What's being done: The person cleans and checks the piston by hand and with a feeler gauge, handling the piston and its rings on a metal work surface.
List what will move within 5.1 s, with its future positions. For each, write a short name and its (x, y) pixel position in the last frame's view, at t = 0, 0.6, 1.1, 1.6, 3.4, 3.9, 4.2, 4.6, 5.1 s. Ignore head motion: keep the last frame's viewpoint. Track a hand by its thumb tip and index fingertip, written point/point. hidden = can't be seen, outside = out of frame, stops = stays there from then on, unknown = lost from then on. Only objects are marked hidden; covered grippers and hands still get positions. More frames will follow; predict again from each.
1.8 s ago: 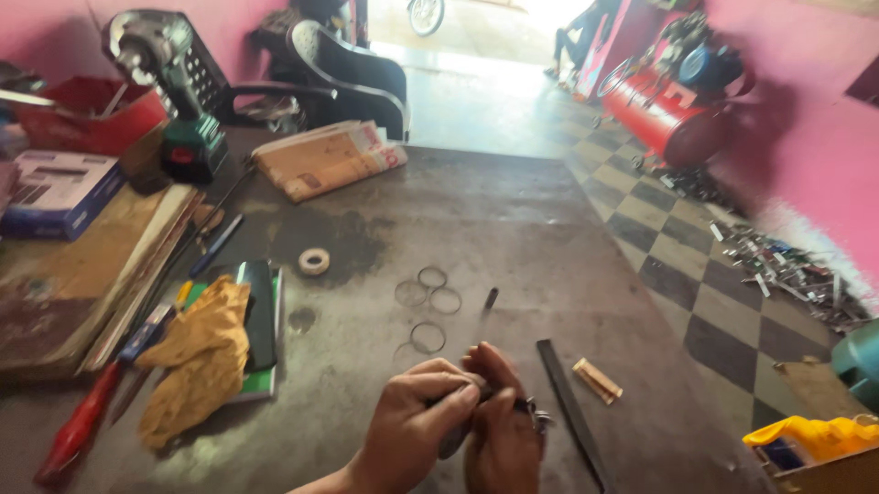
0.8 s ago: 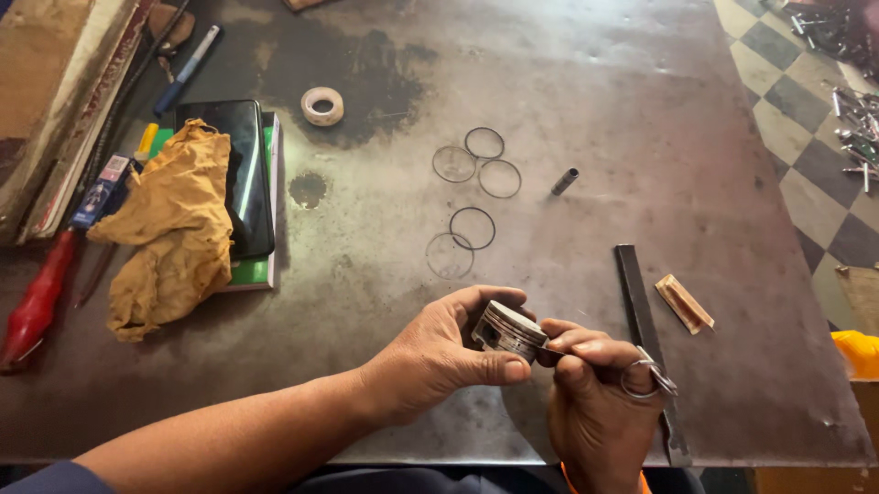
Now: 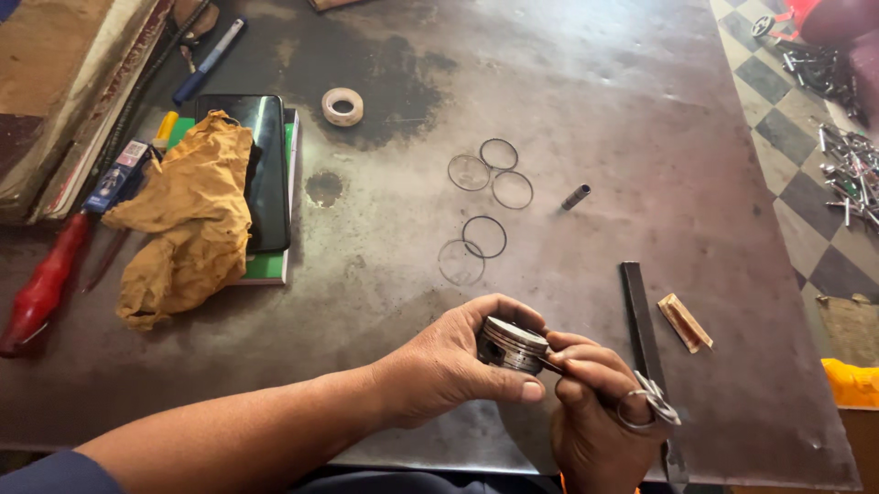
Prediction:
silver metal piston: (512, 346) (509, 351) (498, 349) (499, 352) (507, 355) (524, 355) (530, 358) (537, 362) (513, 358)
feeler gauge on a ring with keys: (640, 399) (631, 406) (619, 412) (622, 401) hidden (684, 428) (686, 426) (652, 422) (625, 407)
left hand: (532, 391)/(543, 327) (522, 397)/(537, 337) (511, 392)/(532, 340) (510, 384)/(538, 345) (530, 375)/(534, 347) (523, 381)/(547, 356) unknown
right hand: (559, 380)/(570, 371) (557, 387)/(560, 370) (523, 381)/(536, 369) (538, 374)/(549, 368) (532, 379)/(541, 371) (601, 395)/(611, 389) (615, 398)/(619, 396) (561, 390)/(572, 384) (550, 382)/(558, 376)

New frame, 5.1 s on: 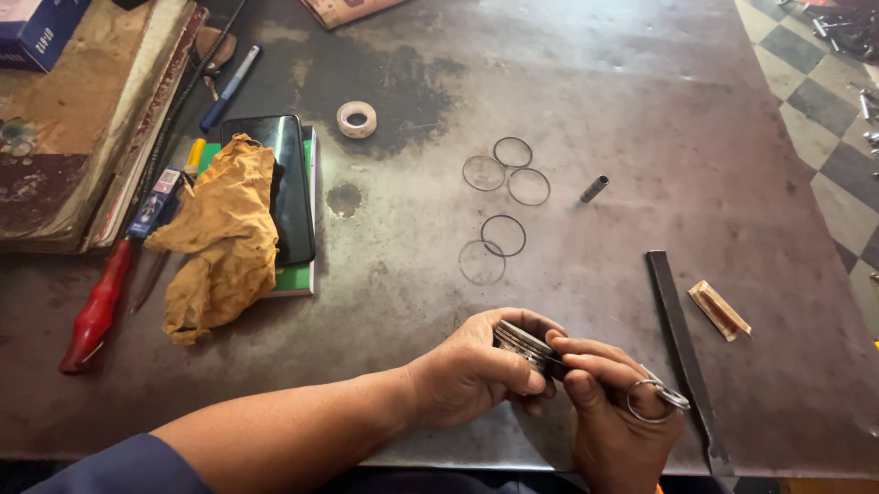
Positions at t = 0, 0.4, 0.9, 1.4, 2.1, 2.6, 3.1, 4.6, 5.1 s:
feeler gauge on a ring with keys: (648, 395) (663, 401) (648, 403) (644, 411) (655, 412) (648, 408) (643, 400) (638, 410) (645, 412)
left hand: (531, 378)/(560, 337) (544, 396)/(554, 334) (534, 390)/(554, 350) (535, 396)/(552, 356) (538, 393)/(554, 348) (539, 399)/(548, 353) (537, 393)/(549, 347) (537, 400)/(549, 357) (535, 392)/(544, 353)
right hand: (566, 371)/(574, 364) (573, 373)/(584, 365) (567, 382)/(573, 375) (552, 386)/(565, 377) (573, 379)/(575, 373) (557, 381)/(568, 371) stops

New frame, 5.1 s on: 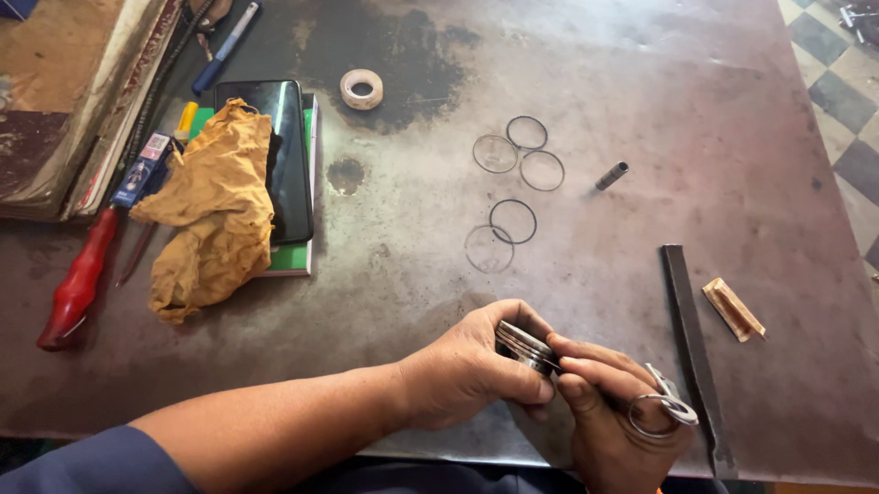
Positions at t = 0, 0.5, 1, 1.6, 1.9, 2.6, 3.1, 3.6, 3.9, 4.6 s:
feeler gauge on a ring with keys: (657, 409) (665, 406) (663, 405) (666, 401) (667, 399) (655, 403) (647, 422) (622, 437) stops
left hand: (542, 385)/(551, 343) (541, 374)/(554, 331) (552, 393)/(558, 318) (557, 395)/(560, 305) (550, 393)/(559, 330) (529, 381)/(550, 318) (525, 390)/(563, 327) (523, 391)/(559, 319) (529, 391)/(558, 321) (522, 387)/(564, 324)
right hand: (561, 368)/(574, 362) (571, 369)/(580, 360) (565, 372)/(578, 361) (568, 369)/(578, 360) (579, 369)/(584, 359) (594, 380)/(580, 369) (569, 382)/(566, 369) (571, 376)/(567, 369) (562, 378)/(560, 368) (573, 379)/(566, 368)

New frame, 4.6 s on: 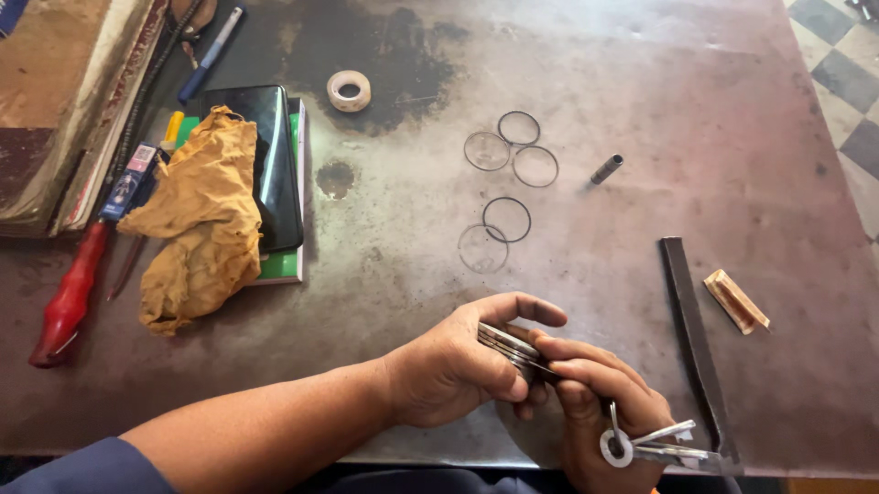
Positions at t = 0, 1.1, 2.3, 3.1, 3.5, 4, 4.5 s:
feeler gauge on a ring with keys: (618, 436) (580, 439) (624, 416) (601, 430) (603, 426) (610, 424) (595, 431)
left hand: (515, 386)/(559, 320) (529, 388)/(550, 327) (525, 379)/(560, 302) (518, 383)/(565, 323) (515, 385)/(566, 321) (518, 386)/(567, 326) (522, 396)/(572, 330)
right hand: (567, 376)/(561, 366) (541, 366)/(541, 357) (586, 362)/(577, 348) (561, 368)/(557, 353) (567, 369)/(557, 355) (566, 367)/(560, 353) (559, 375)/(552, 355)

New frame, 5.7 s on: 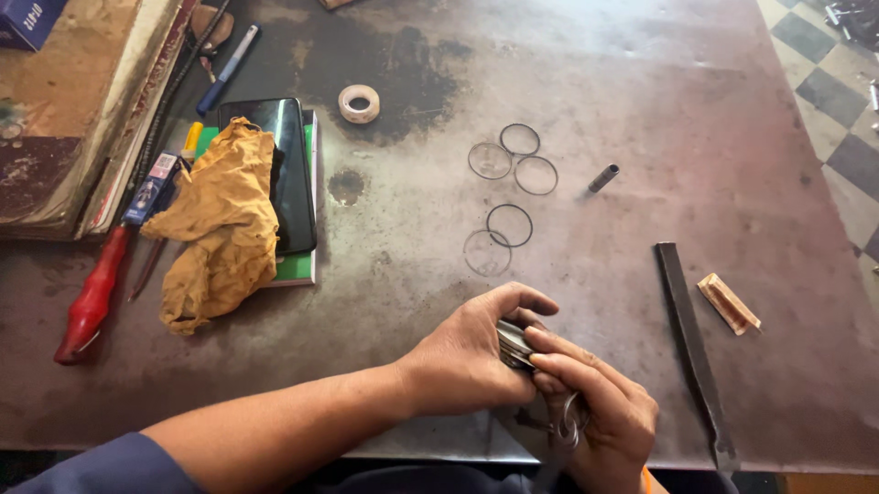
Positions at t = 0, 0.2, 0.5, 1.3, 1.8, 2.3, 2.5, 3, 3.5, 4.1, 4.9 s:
feeler gauge on a ring with keys: (570, 417) (613, 411) (596, 417) (583, 416) (601, 414) (588, 427) (587, 426) (583, 419) (574, 413) (589, 414) (563, 418)
left hand: (546, 396)/(558, 316) (549, 399)/(556, 309) (533, 391)/(541, 331) (533, 390)/(535, 339) (547, 401)/(537, 336) (527, 393)/(529, 337) (524, 392)/(529, 335) (528, 389)/(531, 334) (539, 394)/(536, 335) (543, 396)/(537, 337) (537, 386)/(528, 336)
right hand: (542, 373)/(545, 359) (585, 361)/(576, 349) (573, 365)/(567, 354) (564, 364)/(560, 353) (567, 367)/(565, 353) (561, 377)/(558, 359) (562, 378)/(560, 360) (563, 367)/(562, 354) (551, 368)/(552, 352) (557, 368)/(554, 351) (542, 369)/(546, 354)

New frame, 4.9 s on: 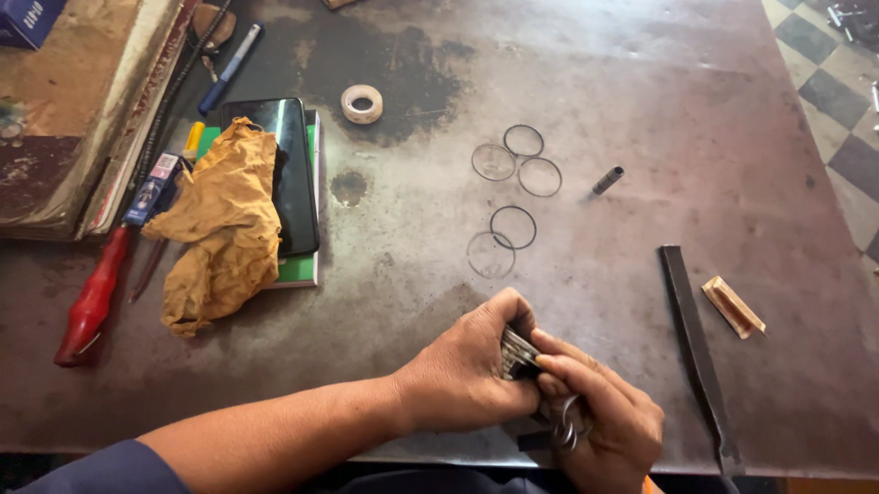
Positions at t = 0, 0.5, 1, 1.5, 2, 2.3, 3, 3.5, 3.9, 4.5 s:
silver metal piston: (518, 355) (518, 348) (506, 301) (514, 324) (534, 310) (540, 319) (537, 326) (536, 331) (526, 331) (520, 336)
feeler gauge on a ring with keys: (566, 423) (577, 422) (626, 405) (637, 405) (637, 403) (633, 408) (621, 412) (613, 411) (609, 410) (603, 413)
left hand: (539, 390)/(530, 340) (527, 383)/(525, 336) (508, 336)/(508, 275) (511, 344)/(544, 302) (536, 331)/(537, 272) (539, 349)/(546, 288) (541, 362)/(549, 291) (538, 363)/(547, 290) (544, 375)/(550, 295) (552, 385)/(544, 327)
right hand: (544, 373)/(548, 358) (550, 370)/(553, 355) (608, 354)/(605, 340) (627, 351)/(622, 335) (630, 351)/(619, 334) (620, 360)/(605, 341) (601, 360)/(591, 345) (588, 361)/(583, 348) (581, 360)/(575, 350) (576, 366)/(565, 353)

